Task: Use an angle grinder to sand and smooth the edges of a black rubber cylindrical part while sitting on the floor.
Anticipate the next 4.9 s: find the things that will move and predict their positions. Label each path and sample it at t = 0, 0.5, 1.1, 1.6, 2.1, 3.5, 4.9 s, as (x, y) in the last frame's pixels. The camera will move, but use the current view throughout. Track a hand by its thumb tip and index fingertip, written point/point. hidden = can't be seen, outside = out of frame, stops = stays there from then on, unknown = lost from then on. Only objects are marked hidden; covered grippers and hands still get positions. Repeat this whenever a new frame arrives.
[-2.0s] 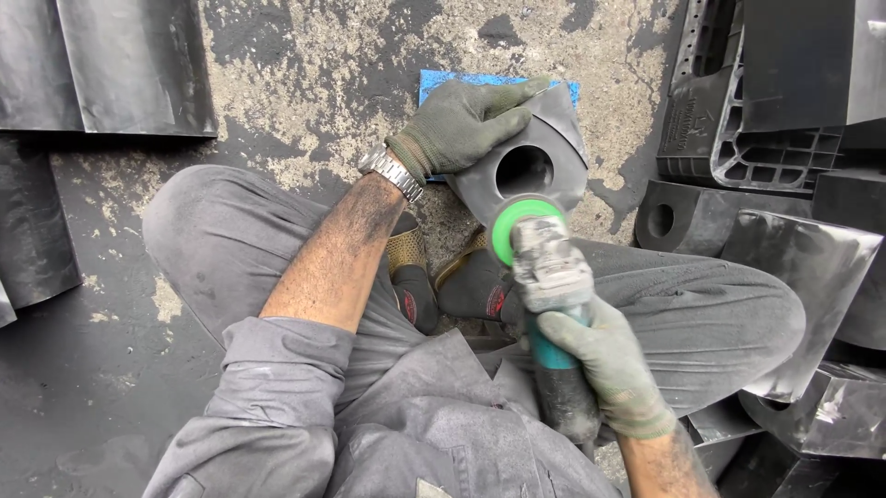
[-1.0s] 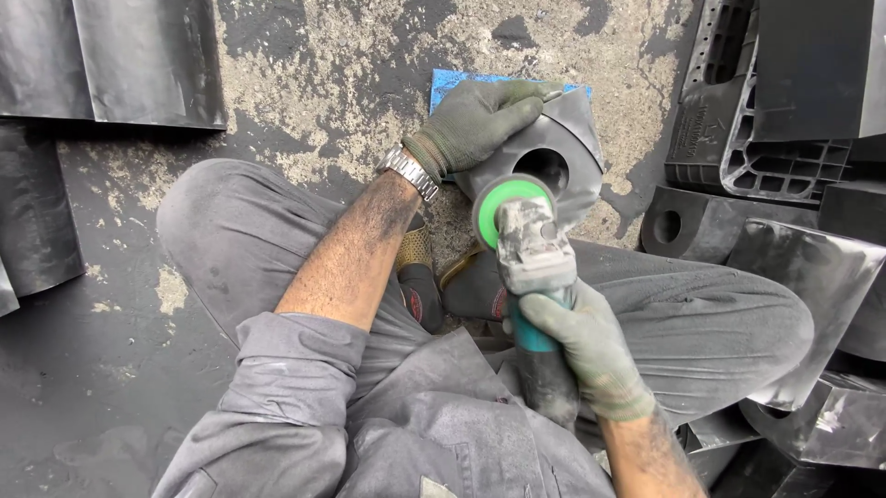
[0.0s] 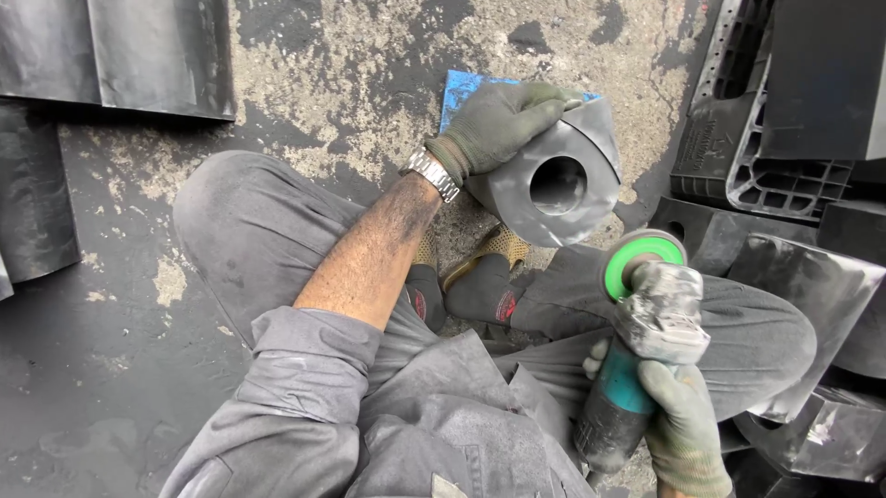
teal angle grinder with green disc: (645, 346) (573, 337) (578, 345) (574, 341) (585, 327) (575, 337) (636, 331)
left hand: (557, 109)/(552, 127) (556, 108)/(568, 101) (554, 109)/(566, 101) (556, 111)/(571, 103) (556, 111)/(567, 104) (554, 113)/(551, 124) (554, 112)/(563, 99)
right hand: (649, 366)/(618, 337) (560, 353)/(550, 341) (567, 360)/(555, 344) (562, 353)/(551, 336) (574, 333)/(561, 324) (566, 350)/(549, 339) (636, 331)/(609, 325)

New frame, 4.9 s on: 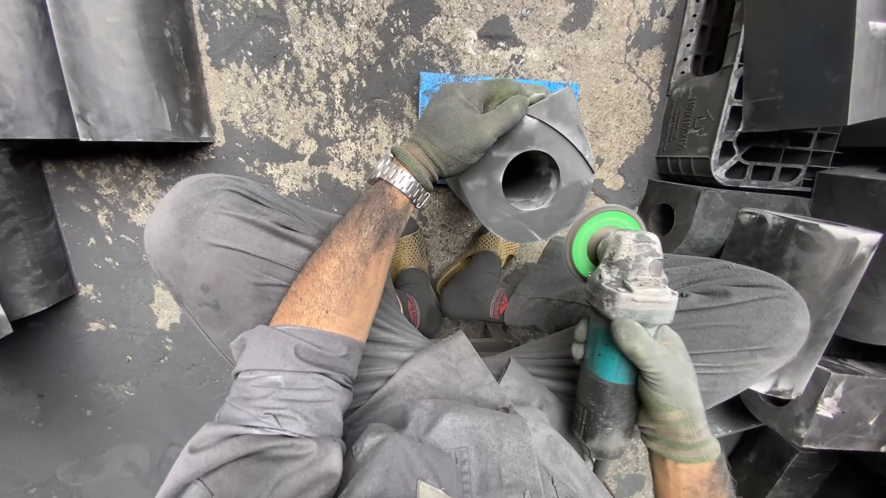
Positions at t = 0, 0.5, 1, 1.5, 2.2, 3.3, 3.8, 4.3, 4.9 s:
teal angle grinder with green disc: (622, 321) (586, 318) (602, 323) (587, 322) (589, 315) (641, 323) (612, 306) (579, 318) (622, 311)
left hand: (520, 106)/(530, 91) (522, 102)/(531, 99) (525, 102)/(527, 108) (527, 99)/(523, 112) (522, 102)/(531, 95) (515, 350)/(527, 315) (472, 234)/(456, 177) (467, 226)/(455, 172) (496, 183)/(413, 138)
right hand: (621, 321)/(595, 316) (574, 325)/(560, 313) (592, 333)/(576, 326) (575, 334)/(566, 319) (577, 321)/(561, 316) (649, 321)/(617, 304) (609, 299)/(588, 292) (567, 325)/(555, 307) (624, 310)/(598, 302)

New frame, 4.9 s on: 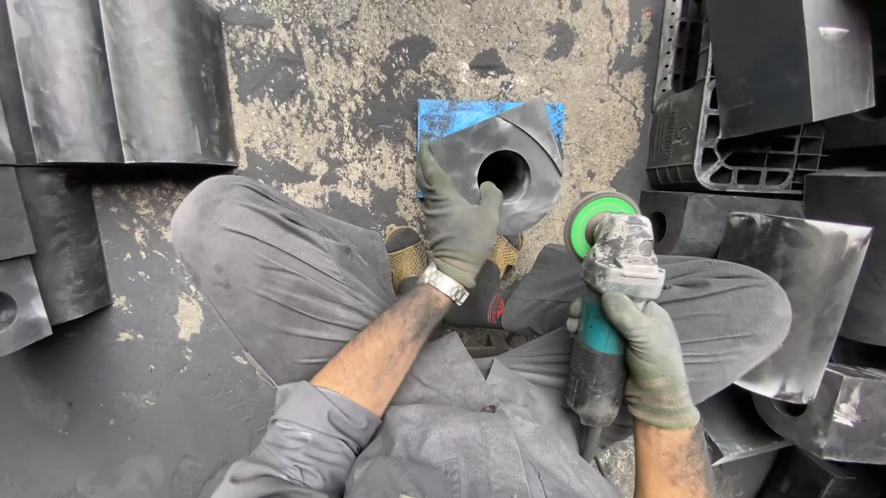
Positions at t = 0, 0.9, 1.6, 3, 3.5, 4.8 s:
teal angle grinder with green disc: (613, 297) (605, 317) (572, 311) (589, 318) (596, 317) (557, 320)
black rubber part with a bore hole: (500, 167) (512, 185) stops
left hand: (489, 184)/(412, 145) (513, 170)/(548, 128) (515, 168)/(538, 112) stops
right hand: (613, 295)/(591, 292) (601, 317)/(584, 306) (561, 315)/(550, 310) (584, 320)/(567, 311) (587, 319)/(573, 312) (547, 329)/(539, 320)

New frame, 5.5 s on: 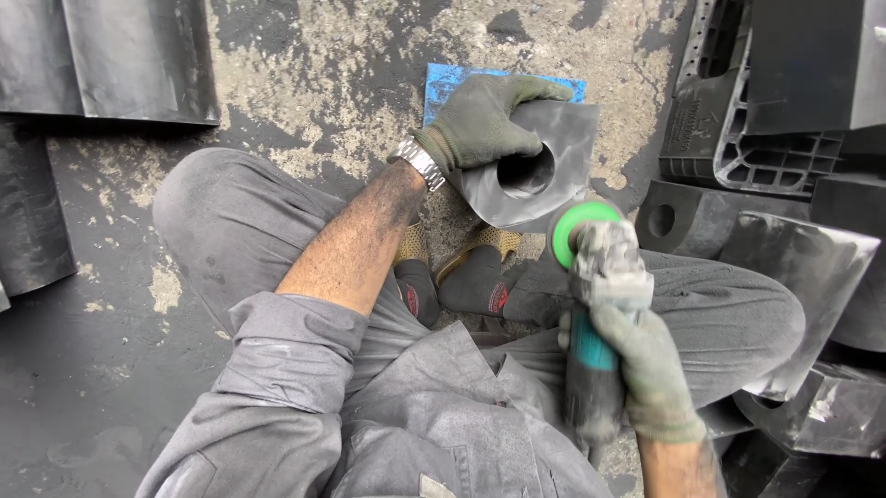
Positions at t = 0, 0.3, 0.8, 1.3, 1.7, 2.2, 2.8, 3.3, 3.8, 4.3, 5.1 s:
teal angle grinder with green disc: (604, 308) (612, 323) (633, 322) (604, 322) (593, 320) (589, 321) (605, 308) (603, 306) (596, 317) stops
right hand: (601, 312)/(579, 305) (609, 325)/(586, 315) (640, 320)/(607, 312) (602, 321)/(577, 317) (588, 329)/(569, 315) (582, 329)/(566, 315) (602, 305)/(581, 298) (598, 305)/(576, 303) (588, 320)/(571, 309) stops

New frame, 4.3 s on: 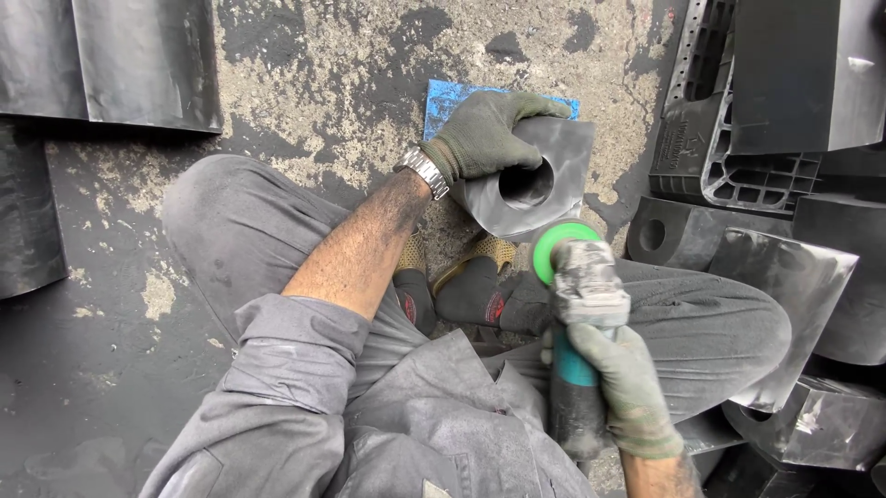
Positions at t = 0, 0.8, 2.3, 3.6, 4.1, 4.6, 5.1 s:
teal angle grinder with green disc: (583, 325) (588, 325) (605, 299) (679, 360) (614, 327) (602, 319) (598, 315)
left hand: (532, 168)/(561, 107) (533, 169)/(563, 108) (532, 159)/(560, 105) (487, 116)/(457, 56) (589, 406)/(576, 384) (582, 385)/(577, 359) (582, 382)/(568, 362)
right hand: (576, 327)/(562, 318) (582, 328)/(566, 317) (603, 295)/(580, 290) (707, 367)/(663, 338) (628, 325)/(596, 309) (594, 329)/(593, 308) (592, 329)/(592, 306)

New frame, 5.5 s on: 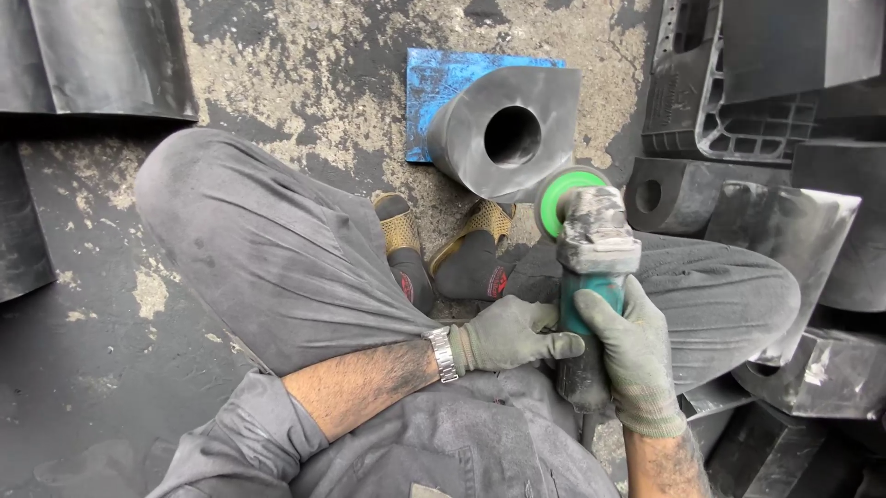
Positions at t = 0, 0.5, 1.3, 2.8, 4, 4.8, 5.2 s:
teal angle grinder with green disc: (592, 277) (579, 280) (568, 284) (597, 263) (601, 314) (577, 288) (584, 287)
left hand: (582, 348)/(565, 340) (578, 352)/(557, 352) (577, 357)/(555, 356) (584, 330)/(555, 331) (589, 380)/(561, 364) (585, 377)/(562, 351) (582, 376)/(561, 344)
right hand: (584, 294)/(583, 266) (566, 301)/(575, 273) (560, 307)/(564, 281) (590, 279)/(586, 268) (599, 324)/(593, 300) (574, 300)/(569, 278) (580, 301)/(576, 288)

